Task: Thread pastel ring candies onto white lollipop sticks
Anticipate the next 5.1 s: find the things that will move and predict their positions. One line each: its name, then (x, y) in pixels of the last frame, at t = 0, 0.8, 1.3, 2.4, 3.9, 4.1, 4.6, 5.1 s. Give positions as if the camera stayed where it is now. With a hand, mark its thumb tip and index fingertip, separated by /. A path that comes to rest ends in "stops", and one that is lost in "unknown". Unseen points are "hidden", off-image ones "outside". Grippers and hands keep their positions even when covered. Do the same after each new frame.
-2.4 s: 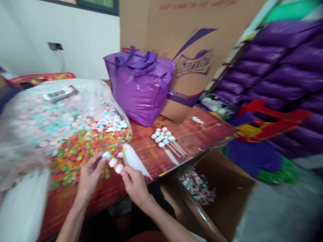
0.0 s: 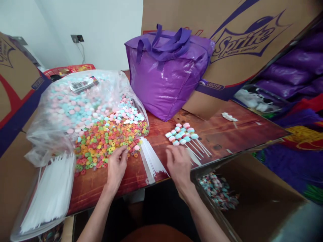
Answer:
white lollipop stick: hidden (150, 145) (152, 147) (125, 167) (144, 165) (143, 165) (136, 168) (135, 165)
pale pink marshmallow candy: hidden hidden hidden (116, 156) (139, 159) (139, 160) (131, 163) (133, 163)
red ring candy: hidden hidden hidden hidden hidden hidden (122, 157) (130, 164)
left hand: (128, 150)/(129, 148) (126, 121)/(129, 122) (130, 125)/(130, 120) (117, 157)/(117, 152) (128, 151)/(133, 150) (129, 149)/(130, 150) (126, 155)/(124, 155) (134, 162)/(132, 161)
right hand: (167, 150)/(166, 148) (153, 151)/(151, 154) (155, 152)/(151, 152) (130, 171)/(123, 167) (145, 166)/(140, 168) (144, 166)/(140, 169) (139, 170)/(132, 168) (136, 164)/(135, 173)

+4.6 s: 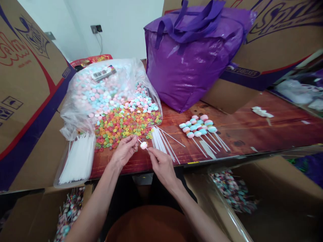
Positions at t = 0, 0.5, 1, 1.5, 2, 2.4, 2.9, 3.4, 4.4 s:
white lollipop stick: (148, 150) (148, 147) (154, 144) (153, 143) (154, 144) (151, 144) (142, 151) (137, 153) (137, 153)
pale pink marshmallow candy: (144, 145) (146, 145) (152, 140) (151, 140) (151, 141) (148, 140) (139, 148) (133, 149) (134, 150)
red ring candy: (136, 139) (143, 146) (150, 137) (149, 138) (149, 138) (147, 137) (135, 145) (130, 147) (133, 147)
blue and white marshmallow candy: hidden hidden hidden hidden (133, 102) (133, 126) (124, 135) (123, 139) (133, 143)
left hand: (140, 137)/(138, 138) (147, 143)/(145, 144) (132, 109)/(137, 108) (136, 103)/(135, 104) (136, 107)/(135, 104) (137, 127)/(134, 123) (125, 135)/(124, 132) (122, 138)/(122, 136) (130, 145)/(132, 142)
right hand: (151, 151)/(144, 150) (149, 146)/(147, 154) (155, 143)/(153, 149) (155, 143)/(152, 149) (155, 145)/(151, 148) (153, 145)/(148, 145) (144, 151)/(140, 153) (138, 153)/(135, 156) (137, 152)/(134, 158)

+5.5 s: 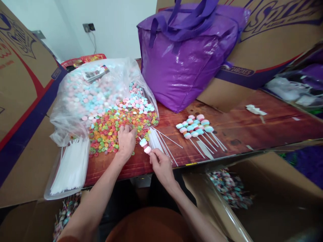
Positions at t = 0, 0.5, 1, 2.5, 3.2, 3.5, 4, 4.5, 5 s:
white lollipop stick: (150, 154) (145, 153) (145, 154) (156, 153) (156, 153) (157, 151) (146, 159) (141, 161) (139, 163)
pale pink marshmallow candy: (147, 150) (141, 149) (141, 152) (156, 146) (155, 146) (157, 145) (142, 156) (135, 160) (134, 160)
red ring candy: (145, 147) (139, 146) (138, 148) (154, 143) (153, 143) (154, 142) (140, 153) (132, 156) (131, 156)
blue and white marshmallow candy: (143, 143) (137, 142) (136, 145) (151, 140) (151, 140) (153, 138) (137, 148) (129, 152) (129, 152)
green ring candy: hidden (129, 137) (128, 140) (149, 136) (148, 136) (150, 134) (133, 145) (125, 150) (127, 150)
blue and white marshmallow candy: hidden hidden hidden hidden hidden (144, 111) (124, 140) (119, 145) (125, 147)
left hand: (135, 133)/(137, 132) (131, 138)/(127, 136) (128, 140)/(126, 141) (140, 113)/(144, 110) (146, 111)/(151, 109) (149, 113)/(146, 108) (126, 140)/(124, 136) (121, 147)/(119, 141) (123, 148)/(125, 144)
right hand: (151, 153)/(151, 161) (146, 153)/(141, 154) (146, 154)/(142, 157) (161, 149)/(156, 152) (160, 150)/(156, 151) (161, 150)/(157, 152) (146, 159)/(144, 165) (139, 162)/(138, 168) (138, 162)/(136, 169)

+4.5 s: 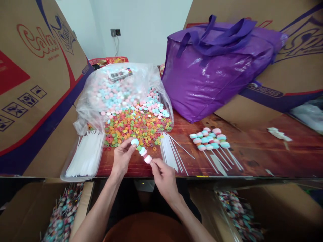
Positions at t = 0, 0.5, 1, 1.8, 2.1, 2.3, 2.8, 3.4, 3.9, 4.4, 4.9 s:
white lollipop stick: (151, 163) (149, 164) (150, 164) (181, 153) (216, 148) (217, 146) (217, 146) (217, 146) (217, 146) (217, 146) hidden
white lollipop stick: (182, 147) (182, 147) (182, 147) (182, 147) (182, 147) (179, 144) (176, 140) (176, 141) stops
pale pink marshmallow candy: (148, 159) (146, 159) (149, 160) (184, 148) hidden hidden hidden hidden hidden hidden hidden
red ring candy: (145, 155) (145, 155) (148, 156) (182, 145) hidden hidden hidden hidden hidden hidden hidden
blue and white marshmallow candy: (143, 151) (143, 151) (147, 153) (180, 141) hidden hidden hidden hidden hidden hidden hidden
green ring candy: (140, 148) (141, 148) (146, 151) (178, 138) hidden hidden hidden hidden hidden hidden hidden
blue and white marshmallow candy: (135, 142) (139, 145) (145, 148) (176, 136) hidden hidden hidden hidden hidden hidden hidden
pink marshmallow candy: hidden hidden hidden hidden hidden hidden hidden hidden hidden (166, 118) (159, 125)
left hand: (137, 145)/(135, 138) (138, 145)/(139, 142) (144, 149)/(145, 146) (152, 147)/(147, 138) (148, 148)/(146, 145) (151, 145)/(152, 142) (161, 115)/(164, 116) (165, 113)/(166, 114) (164, 114)/(164, 115) (166, 118)/(165, 121) (164, 127)/(160, 123)
right hand: (153, 162)/(150, 168) (151, 162)/(148, 169) (152, 162)/(148, 167) (194, 154)/(186, 156) (216, 148)/(214, 145) (183, 146)/(181, 145) (185, 145)/(179, 147) (184, 144)/(179, 147) (183, 144)/(179, 147) (183, 143)/(178, 147) (180, 147)/(174, 142)

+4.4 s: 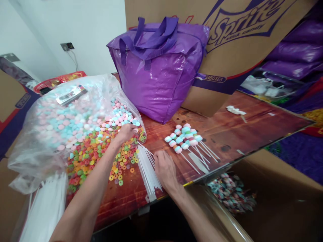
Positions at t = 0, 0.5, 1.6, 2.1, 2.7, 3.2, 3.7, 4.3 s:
white lollipop stick: (151, 153) (148, 160) (124, 191) (147, 180) (144, 182) (140, 185) (137, 193) (138, 182)
pink marshmallow candy: (135, 130) (126, 146) (116, 175) (141, 171) (138, 173) (133, 175) (129, 186) (132, 176)
yellow ring candy: hidden hidden hidden hidden hidden (123, 168) (123, 182) (129, 174)
left hand: (136, 131)/(135, 135) (130, 147)/(127, 142) (116, 178)/(118, 171) (129, 174)/(135, 170) (130, 163)/(133, 162) (123, 171)/(123, 163) (124, 183)/(124, 179) (128, 176)/(135, 170)
right hand: (157, 155)/(154, 160) (152, 165)/(145, 160) (129, 191)/(120, 185) (150, 182)/(144, 177) (149, 185)/(142, 182) (144, 187)/(137, 184) (142, 193)/(144, 205) (140, 182)/(136, 189)

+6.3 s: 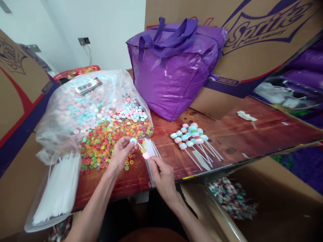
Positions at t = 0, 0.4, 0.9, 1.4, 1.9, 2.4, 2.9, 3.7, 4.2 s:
white lollipop stick: (150, 161) (140, 170) (138, 171) (159, 164) (153, 168) (144, 172) (142, 174) (140, 174) (143, 170)
pink marshmallow candy: (146, 155) (136, 165) (134, 167) (155, 159) (150, 162) (141, 168) (138, 169) (136, 169) (139, 166)
yellow ring candy: (143, 151) (132, 161) (131, 164) (153, 156) (147, 159) (138, 164) (135, 166) (134, 165) (137, 164)
light blue marshmallow candy: (133, 141) (125, 151) (129, 159) (150, 152) (144, 155) (135, 160) (132, 162) (130, 162) (135, 163)
orange-yellow ring candy: hidden hidden hidden hidden (138, 149) (128, 155) (127, 156) (126, 157) (132, 161)
left hand: (137, 142)/(133, 140) (126, 153)/(126, 148) (129, 162)/(132, 156) (140, 151)/(144, 150) (139, 151)/(140, 150) (127, 155)/(126, 152) (128, 160)/(124, 157) (126, 158)/(124, 152) (134, 159)/(133, 153)
right hand: (153, 160)/(148, 163) (141, 169)/(137, 174) (138, 172)/(135, 177) (158, 163)/(157, 169) (155, 166)/(151, 172) (145, 171)/(143, 176) (143, 172)/(140, 178) (141, 171)/(138, 178) (142, 167)/(141, 175)

